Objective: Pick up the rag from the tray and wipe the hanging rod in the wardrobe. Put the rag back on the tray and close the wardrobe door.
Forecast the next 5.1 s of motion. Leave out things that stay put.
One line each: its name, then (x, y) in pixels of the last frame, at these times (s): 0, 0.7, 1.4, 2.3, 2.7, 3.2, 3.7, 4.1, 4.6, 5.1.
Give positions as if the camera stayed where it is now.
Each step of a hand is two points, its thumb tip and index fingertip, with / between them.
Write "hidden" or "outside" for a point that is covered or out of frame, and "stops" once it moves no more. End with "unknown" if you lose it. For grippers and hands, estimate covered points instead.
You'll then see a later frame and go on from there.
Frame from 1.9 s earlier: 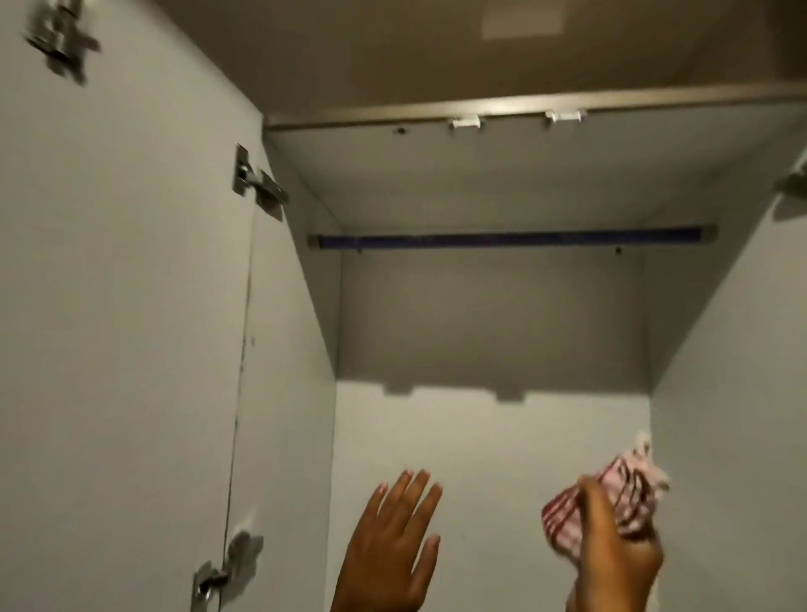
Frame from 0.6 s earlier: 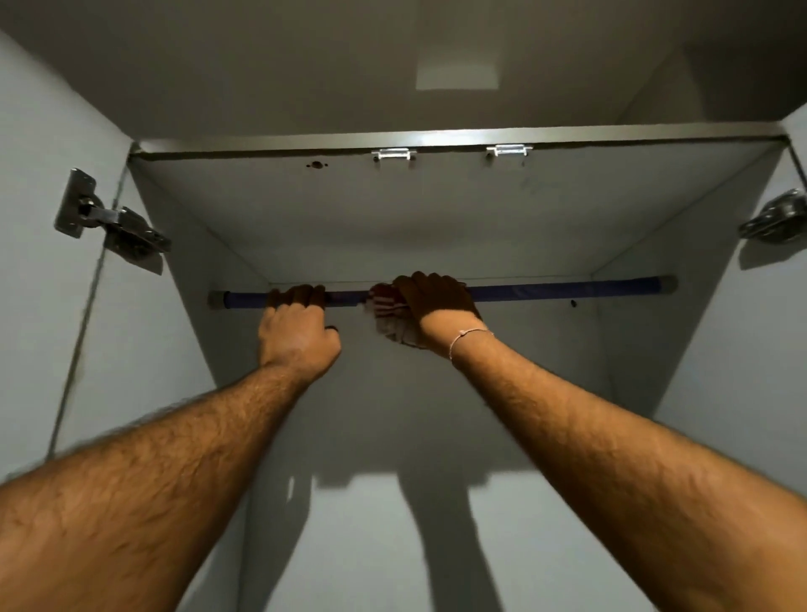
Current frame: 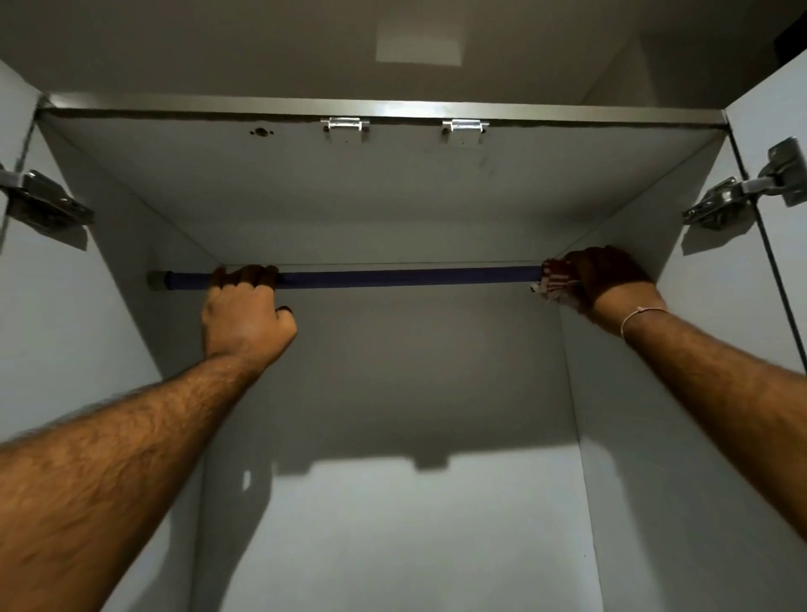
red and white checked rag: (561, 283) (399, 292) (189, 289) (563, 281) (548, 275) (435, 485) outside hidden hidden hidden
left hand: (280, 312)/(264, 273) (220, 273)/(216, 258) (152, 280)/(158, 214) (322, 310)/(306, 260) (357, 361)/(349, 300) (405, 432)/(416, 461) outside unknown
right hand: (566, 304)/(575, 266) (399, 300)/(402, 265) (175, 299)/(185, 271) (554, 290)/(570, 261) (555, 311)/(554, 289) (451, 464)/(442, 448) outside unknown

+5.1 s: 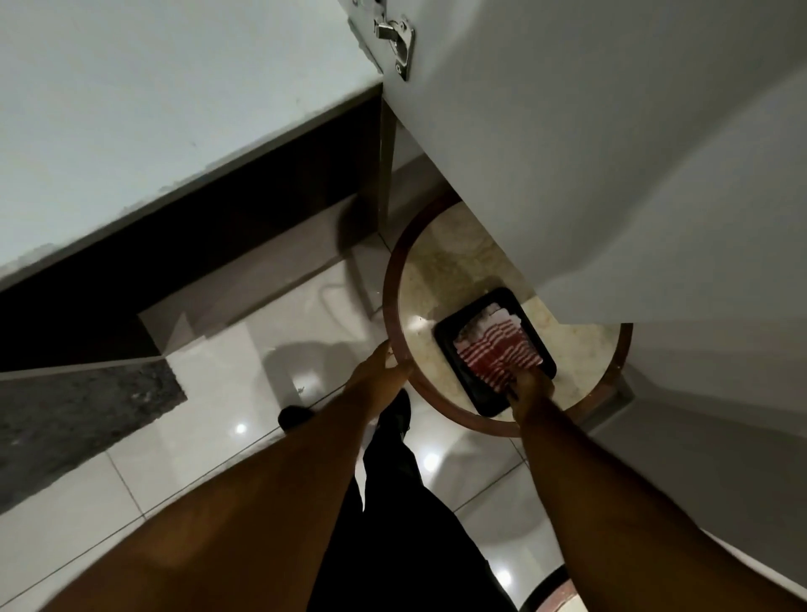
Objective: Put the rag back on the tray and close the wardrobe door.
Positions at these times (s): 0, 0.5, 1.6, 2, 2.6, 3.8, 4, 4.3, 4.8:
left hand: (413, 357)/(393, 339) (262, 299)/(204, 243) unknown
right hand: (508, 370)/(517, 366) (317, 257)/(317, 188) unknown

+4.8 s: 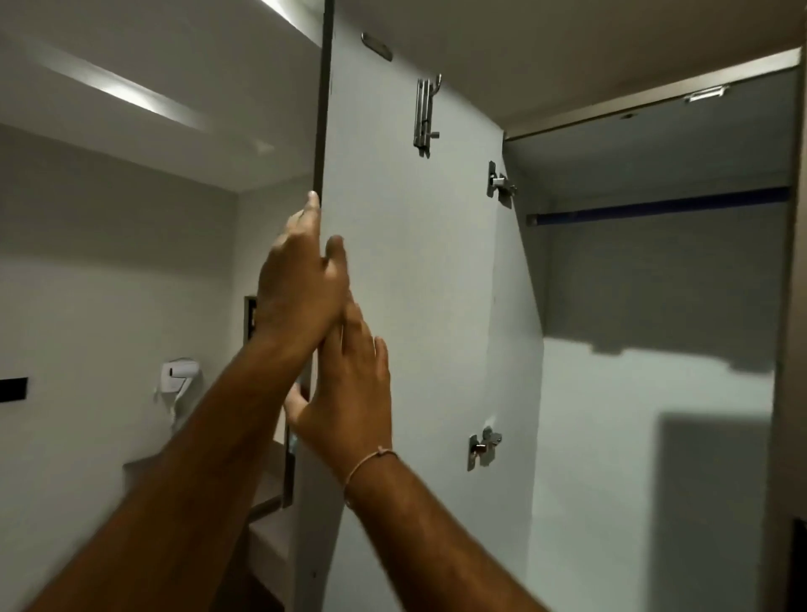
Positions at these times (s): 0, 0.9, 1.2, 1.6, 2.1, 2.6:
wardrobe door with inner slide bolt: (403, 309) (572, 381) (591, 363) (589, 365) (590, 373) (588, 382)
left hand: (335, 231)/(308, 187) (710, 267)/(715, 204) (770, 286)/(768, 235) (777, 317)/(765, 259) (766, 351)/(759, 283) (696, 365)/(669, 308)
right hand: (274, 386)/(317, 294) (654, 416)/(702, 335) (744, 410)/(781, 332) (766, 408)/(795, 335) (754, 401)/outside outside

